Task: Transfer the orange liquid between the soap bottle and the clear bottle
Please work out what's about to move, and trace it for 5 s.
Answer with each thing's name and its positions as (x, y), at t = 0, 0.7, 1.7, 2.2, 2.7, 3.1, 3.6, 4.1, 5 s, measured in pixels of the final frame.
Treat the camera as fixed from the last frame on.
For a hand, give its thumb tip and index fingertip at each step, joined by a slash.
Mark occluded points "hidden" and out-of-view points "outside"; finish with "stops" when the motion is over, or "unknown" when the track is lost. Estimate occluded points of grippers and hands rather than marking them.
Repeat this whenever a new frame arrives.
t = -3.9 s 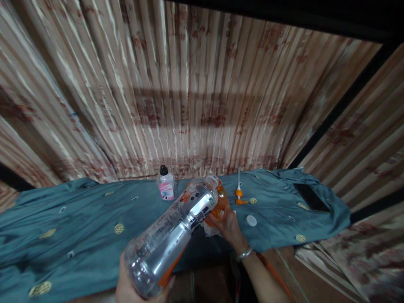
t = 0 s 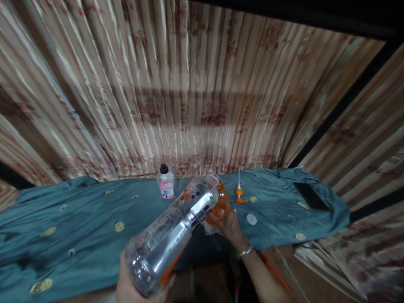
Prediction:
large clear bottle with silver label: (169, 237) (168, 237) (167, 236) (167, 236) (167, 236) (167, 235) (168, 233) (170, 231) (190, 223)
left hand: (165, 260)/(140, 241) (163, 258)/(138, 241) (160, 258)/(137, 238) (160, 258)/(136, 238) (161, 258)/(138, 240) (161, 259)/(137, 240) (167, 257)/(142, 246) (169, 255)/(144, 243) (181, 261)/(157, 231)

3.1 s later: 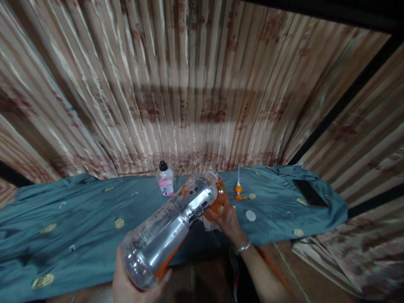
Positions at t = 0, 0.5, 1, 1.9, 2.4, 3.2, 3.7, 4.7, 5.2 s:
large clear bottle with silver label: (167, 231) (167, 229) (169, 227) (189, 219) (191, 221) (188, 224) (184, 226) (181, 223) (179, 225)
left hand: (161, 255)/(137, 236) (167, 252)/(141, 242) (168, 250)/(144, 238) (180, 256)/(156, 227) (179, 262)/(157, 228) (178, 261)/(151, 232) (175, 259)/(146, 231) (176, 256)/(145, 229) (174, 256)/(145, 227)
right hand: (205, 207)/(212, 195) (204, 207)/(212, 194) (205, 206)/(213, 195) (209, 207)/(218, 198) (210, 208)/(222, 202) (210, 209)/(220, 198) (208, 208)/(218, 197) (208, 206)/(218, 192) (207, 207)/(217, 194)

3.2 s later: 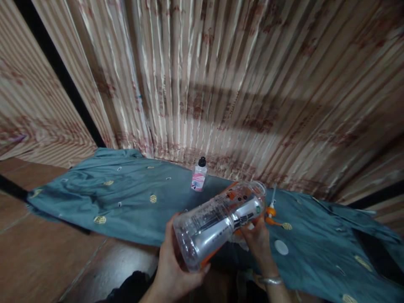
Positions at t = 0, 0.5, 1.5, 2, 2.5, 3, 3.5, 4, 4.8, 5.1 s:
large clear bottle with silver label: (218, 224) (213, 223) (211, 220) (209, 221) (209, 222) (207, 221) stops
left hand: (203, 255)/(184, 216) (200, 250)/(179, 214) (202, 248)/(179, 211) (201, 248)/(179, 209) (201, 248)/(178, 208) (200, 246)/(175, 210) (198, 244)/(174, 214) (200, 246)/(173, 212) (198, 245)/(174, 211) (197, 243)/(173, 211)

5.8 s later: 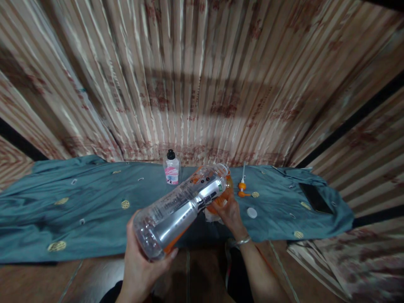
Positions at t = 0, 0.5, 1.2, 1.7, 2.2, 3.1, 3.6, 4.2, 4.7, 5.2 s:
left hand: (172, 237)/(143, 212) (173, 237)/(143, 212) (172, 237)/(143, 212) (175, 239)/(145, 214) (171, 236)/(144, 216) (173, 237)/(143, 214) (174, 237)/(143, 217) stops

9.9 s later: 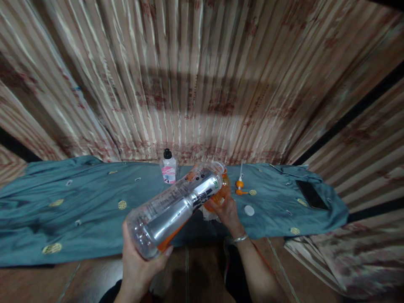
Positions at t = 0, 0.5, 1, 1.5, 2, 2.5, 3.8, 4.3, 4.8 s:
left hand: (169, 235)/(140, 218) (170, 234)/(141, 220) (168, 235)/(139, 218) (166, 241)/(138, 222) stops

